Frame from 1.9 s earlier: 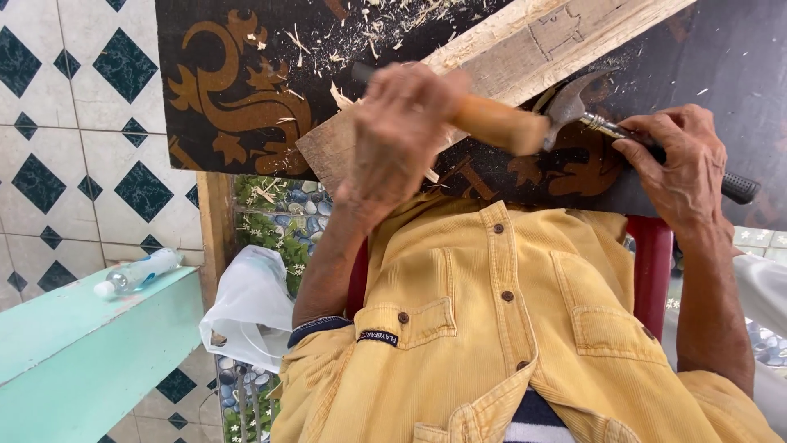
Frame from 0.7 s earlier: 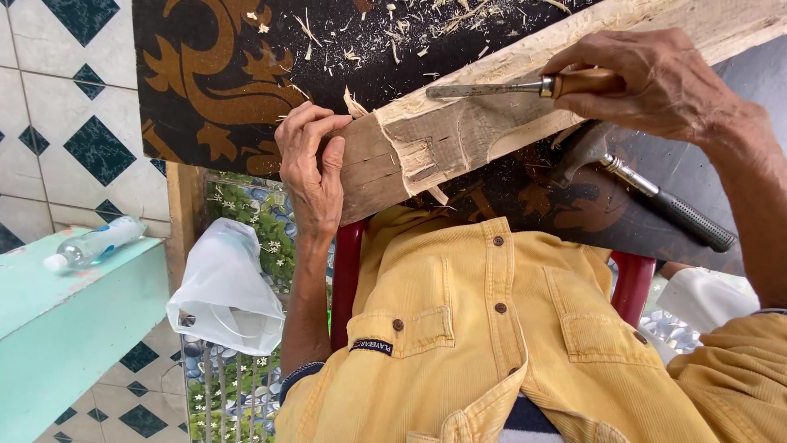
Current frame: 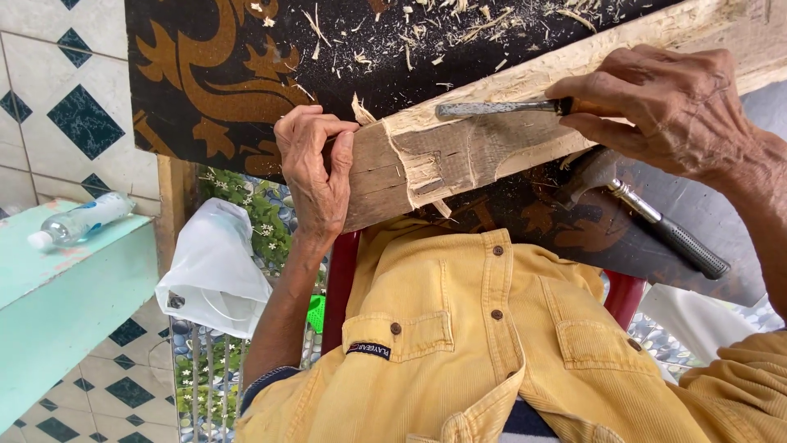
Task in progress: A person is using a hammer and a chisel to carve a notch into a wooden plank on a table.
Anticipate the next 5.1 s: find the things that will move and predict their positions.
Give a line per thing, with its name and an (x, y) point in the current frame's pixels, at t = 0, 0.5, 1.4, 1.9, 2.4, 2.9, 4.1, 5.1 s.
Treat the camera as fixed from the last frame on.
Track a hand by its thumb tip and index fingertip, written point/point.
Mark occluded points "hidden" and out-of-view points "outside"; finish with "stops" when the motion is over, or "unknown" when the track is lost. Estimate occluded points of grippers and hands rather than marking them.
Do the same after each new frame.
chisel with orange wooden handle: (559, 106) (553, 100) (541, 109) (539, 108) (539, 115) (550, 117) (516, 109) (383, 27)
left hand: (345, 132)/(350, 133) (343, 133)/(349, 133) (346, 131)/(350, 131) (345, 129)/(351, 129) (346, 130)/(352, 130) (347, 130)/(354, 130) (435, 138)/(422, 90) (438, 61)/(429, 48)
right hand: (568, 117)/(553, 87) (564, 96)/(543, 89) (548, 113)/(534, 99) (545, 120)/(536, 101) (550, 119)/(528, 105) (553, 128)/(531, 111) (535, 122)/(536, 89) (614, 196)/(642, 179)

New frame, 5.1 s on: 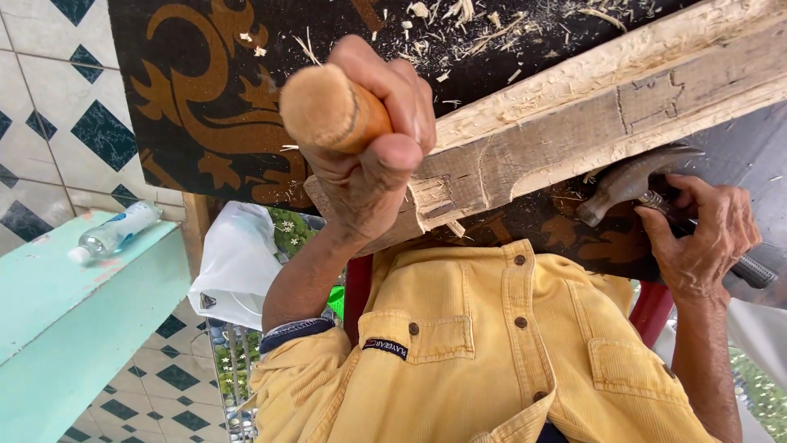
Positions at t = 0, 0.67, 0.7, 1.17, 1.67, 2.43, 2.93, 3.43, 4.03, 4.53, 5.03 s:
chisel with orange wooden handle: (350, 117) (355, 142) (345, 135) (354, 153) (424, 144) (458, 127) (439, 121) (502, 206) (345, 158) (402, 139) (476, 128)
claw hammer with black grip: (674, 217) (675, 213) (675, 214) (676, 211) (678, 236) (759, 273) (682, 227) (691, 207) (697, 195) (682, 193) (694, 137)
left hand: (409, 157)/(406, 122) (412, 162)/(400, 138) (404, 158)/(392, 134) (419, 175)/(403, 158) (487, 146)/(423, 102) (494, 129)/(480, 92) (479, 102)/(466, 54) (554, 222)/(530, 191) (395, 175)/(397, 142) (470, 130)/(452, 141) (528, 125)/(510, 79)
right hand: (640, 200)/(673, 181) (641, 201)/(676, 179) (641, 201)/(676, 179) (641, 196)/(677, 178) (660, 224)/(675, 218) (677, 257)/(680, 194) (613, 189)/(620, 185) unknown

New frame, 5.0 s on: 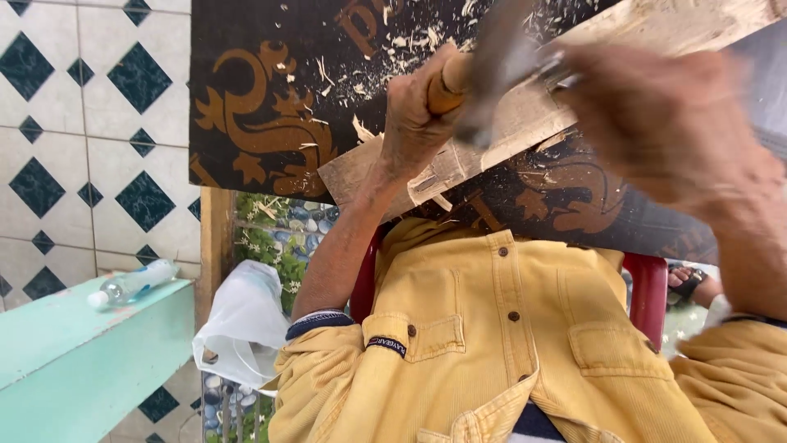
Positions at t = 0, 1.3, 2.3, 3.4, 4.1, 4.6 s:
chisel with orange wooden handle: (443, 94) (352, 44) (340, 55) (369, 79) (416, 99) (401, 96)
claw hammer with black grip: (590, 80) (625, 187) (624, 188) (620, 181) (622, 80) (559, 74)
left hand: (478, 90)/(457, 51) (373, 57)/(372, 29) (360, 59)/(368, 53) (399, 82)/(375, 59) (454, 81)/(448, 62) (447, 85)/(438, 62)
right hand: (613, 93)/(606, 82) (606, 186)/(616, 173) (607, 189)/(622, 176) (602, 180)/(617, 167) (564, 85)/(551, 70) (516, 58)/(527, 73)

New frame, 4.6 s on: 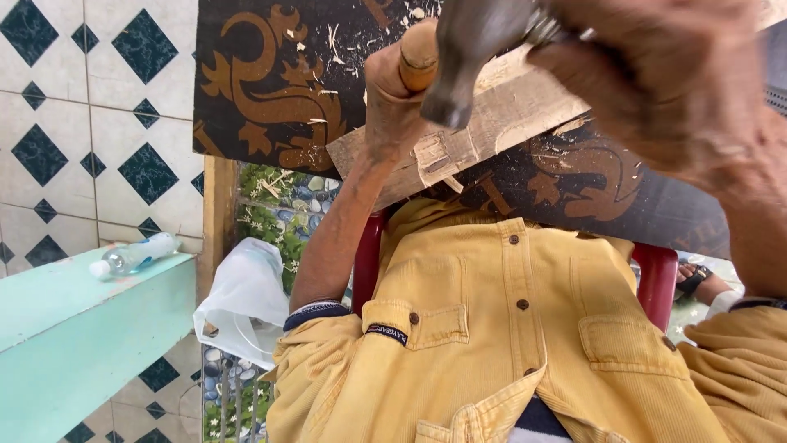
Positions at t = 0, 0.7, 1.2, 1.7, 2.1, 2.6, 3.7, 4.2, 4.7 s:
chisel with orange wooden handle: (416, 71) (450, 106) (460, 109) (378, 73) (496, 135) (400, 65) (530, 139) (541, 87) (551, 67)
claw hammer with black grip: (590, 43) (587, 96) (673, 166) (653, 180) (646, 180) (645, 178) (665, 154) stops
left hand: (464, 61)/(457, 36) (503, 104)/(505, 83) (484, 105)/(489, 117) (424, 67)/(414, 48) (544, 131)/(552, 100) (448, 63)/(448, 44) (531, 174)/(539, 133) (387, 156)/(363, 123) (372, 147)/(361, 125)
right hand: (542, 29)/(552, 47) (563, 105)/(562, 98) (661, 158)/(654, 161) (639, 169)/(644, 159) (628, 167)/(639, 157) (626, 166)/(639, 158) (549, 167)/(552, 105) (563, 98)/(543, 66) (560, 76)/(549, 54)

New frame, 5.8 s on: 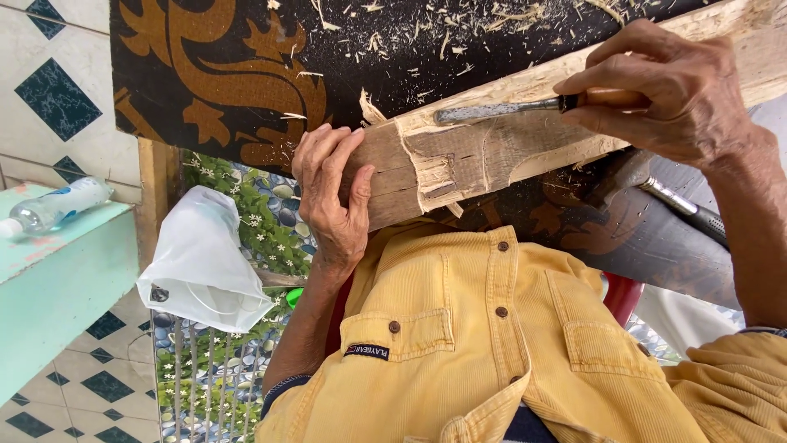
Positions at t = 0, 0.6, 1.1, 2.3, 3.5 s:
chisel with orange wooden handle: (566, 102) (610, 111) (618, 108) (549, 100) (644, 58)
right hand: (568, 112)/(564, 82) (607, 124)/(591, 94) (691, 144)/(665, 85) (488, 108)/(548, 120) (663, 57)/(665, 100)

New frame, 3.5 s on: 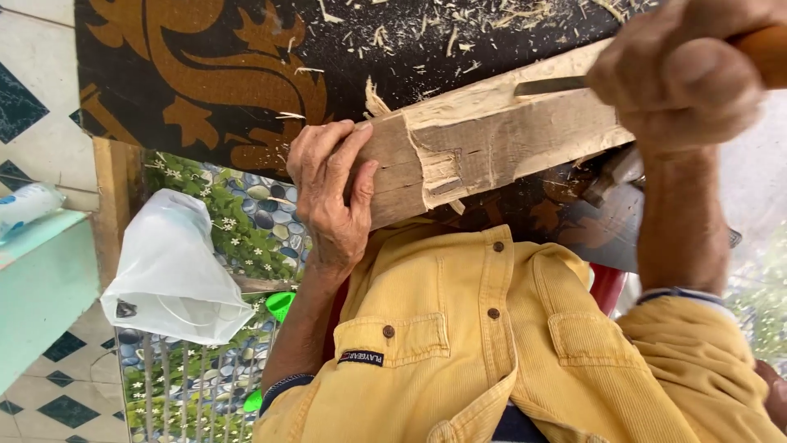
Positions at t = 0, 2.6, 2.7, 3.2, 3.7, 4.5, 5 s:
chisel with orange wooden handle: (670, 71) (697, 60) outside outside (763, 50) (756, 115) (671, 173)
left hand: (369, 163)/(364, 130) (371, 156)/(363, 127) (372, 157)/(362, 128) (375, 156)/(363, 128) (378, 155)/(366, 126) (377, 171)/(365, 136) (375, 182)/(367, 145)
right hand: (694, 71)/(688, 112) (612, 70)/(653, 55) (722, 66)/(741, 89) (764, 57)/(734, 69) (688, 55)/(675, 57) outside (731, 194)/(730, 186)

